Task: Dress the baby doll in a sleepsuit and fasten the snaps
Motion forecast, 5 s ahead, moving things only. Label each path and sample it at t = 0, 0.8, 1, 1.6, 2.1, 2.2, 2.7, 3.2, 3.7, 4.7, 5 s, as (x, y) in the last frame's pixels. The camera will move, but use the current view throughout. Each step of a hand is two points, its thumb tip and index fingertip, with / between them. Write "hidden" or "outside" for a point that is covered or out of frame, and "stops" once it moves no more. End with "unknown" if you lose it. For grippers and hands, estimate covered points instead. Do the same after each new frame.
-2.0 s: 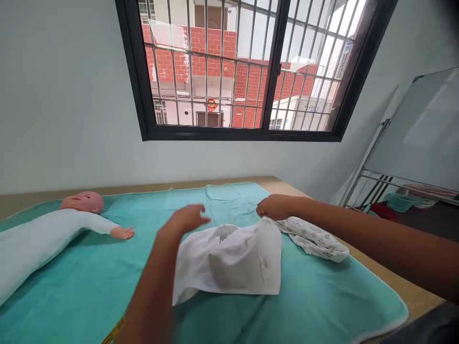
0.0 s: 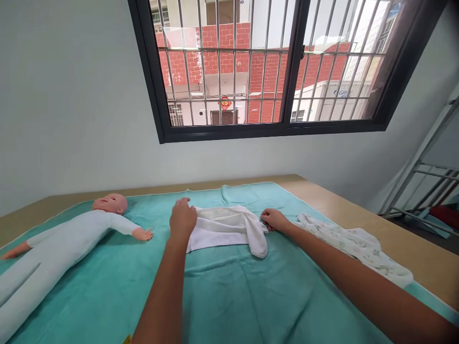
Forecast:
left hand: (192, 208)/(192, 201) (245, 247)/(244, 237) (238, 247)/(238, 242) (242, 242)/(239, 249) (227, 234)/(226, 229) (225, 234)/(222, 227) (205, 251)/(203, 239) (195, 249)/(197, 253) (220, 263)/(220, 243) (211, 262)/(210, 260) (218, 263)/(215, 256)
right hand: (259, 216)/(261, 220) (266, 212)/(261, 210) (250, 232)/(245, 232) (258, 218)/(268, 230) (232, 250)/(228, 241) (232, 252)/(229, 238) (238, 244)/(235, 228) (236, 244)/(233, 229) (215, 278)/(207, 250) (224, 255)/(221, 257) (225, 252)/(224, 257)

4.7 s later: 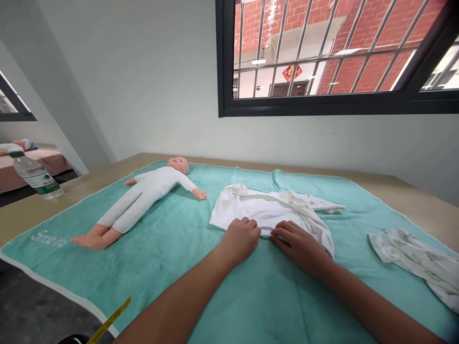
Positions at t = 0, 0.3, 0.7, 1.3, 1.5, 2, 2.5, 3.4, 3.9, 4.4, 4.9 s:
white printed long-sleeved baby top: (269, 210) (285, 210) (299, 208) (289, 212) (289, 212) (294, 211) (291, 211) (290, 211) (290, 210) (292, 211) (295, 207)
left hand: (260, 238)/(257, 236) (266, 242)/(264, 235) (268, 236)/(266, 236) (268, 238)/(262, 240) (270, 238)/(264, 241) (269, 238)/(265, 240) (269, 238)/(264, 241) (269, 238)/(264, 241) (268, 239)/(264, 241) (268, 233)/(266, 235) (252, 217)/(255, 216)
right hand: (275, 238)/(271, 238) (276, 235)/(274, 239) (280, 234)/(276, 238) (277, 241)/(275, 246) (278, 239)/(276, 244) (277, 236)/(270, 237) (279, 235)/(275, 240) (278, 236)/(275, 241) (278, 235)/(275, 240) (280, 232)/(275, 236) (283, 230)/(278, 233)

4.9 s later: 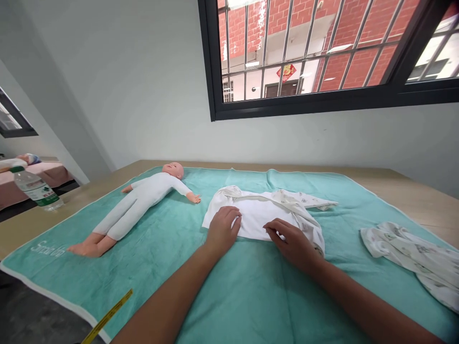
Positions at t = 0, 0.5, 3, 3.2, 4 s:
white printed long-sleeved baby top: (263, 213) (263, 213) (263, 213) (231, 208) (219, 202)
baby doll with white cloth body: (153, 189) (153, 189) (275, 200) (264, 206) (272, 210)
left hand: (239, 218)/(243, 217) (234, 215)/(237, 214) (223, 223)/(227, 228) (217, 205)/(213, 202) (209, 188)/(207, 193)
right hand: (269, 230)/(266, 233) (268, 234)/(264, 237) (286, 183)/(278, 178) (240, 196)/(235, 190) (228, 200)/(237, 198)

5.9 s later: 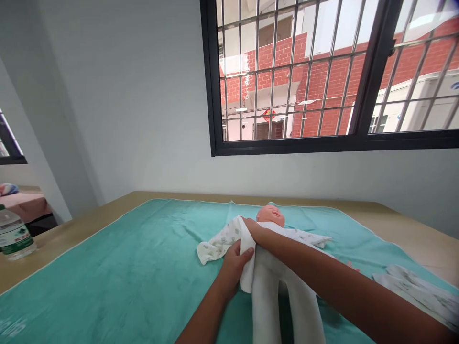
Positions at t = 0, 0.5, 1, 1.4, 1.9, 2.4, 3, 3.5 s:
white printed long-sleeved baby top: (238, 241) (254, 244) (265, 248) (275, 247) (262, 242) (299, 263) (304, 274) (318, 277)
baby doll with white cloth body: hidden (292, 263) (292, 263) (292, 263) (288, 268) (262, 252) (256, 257) (264, 256)
left hand: (254, 247)/(256, 239) (281, 277)/(286, 262) (299, 312)/(311, 310) (295, 299)/(306, 297) (328, 260)/(334, 255) (294, 239)/(295, 236) (277, 237)/(281, 237) (314, 258)/(310, 249)

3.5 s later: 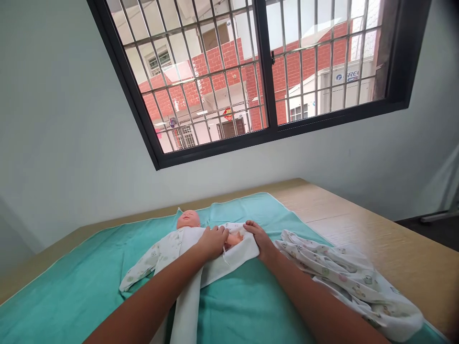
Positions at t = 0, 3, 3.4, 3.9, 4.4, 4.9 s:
white printed long-sleeved baby top: (221, 260) (200, 247) (198, 244) (204, 245) stops
white printed baby pants: (351, 280) (351, 280) (351, 280) (351, 280) (342, 274) (326, 275)
left hand: (225, 244)/(226, 237) (188, 228)/(194, 224) (153, 252)/(160, 240) (158, 271)/(165, 261) stops
right hand: (243, 225)/(248, 225) (188, 306)/(177, 298) (214, 270)/(202, 272) (267, 274)/(254, 273) (312, 269)/(316, 261) (277, 246)/(296, 247)

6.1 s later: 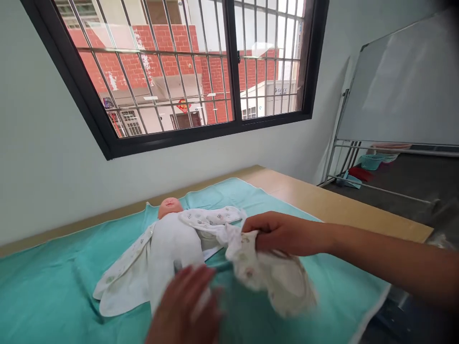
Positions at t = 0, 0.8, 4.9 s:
white printed baby pants: (273, 269) hidden outside

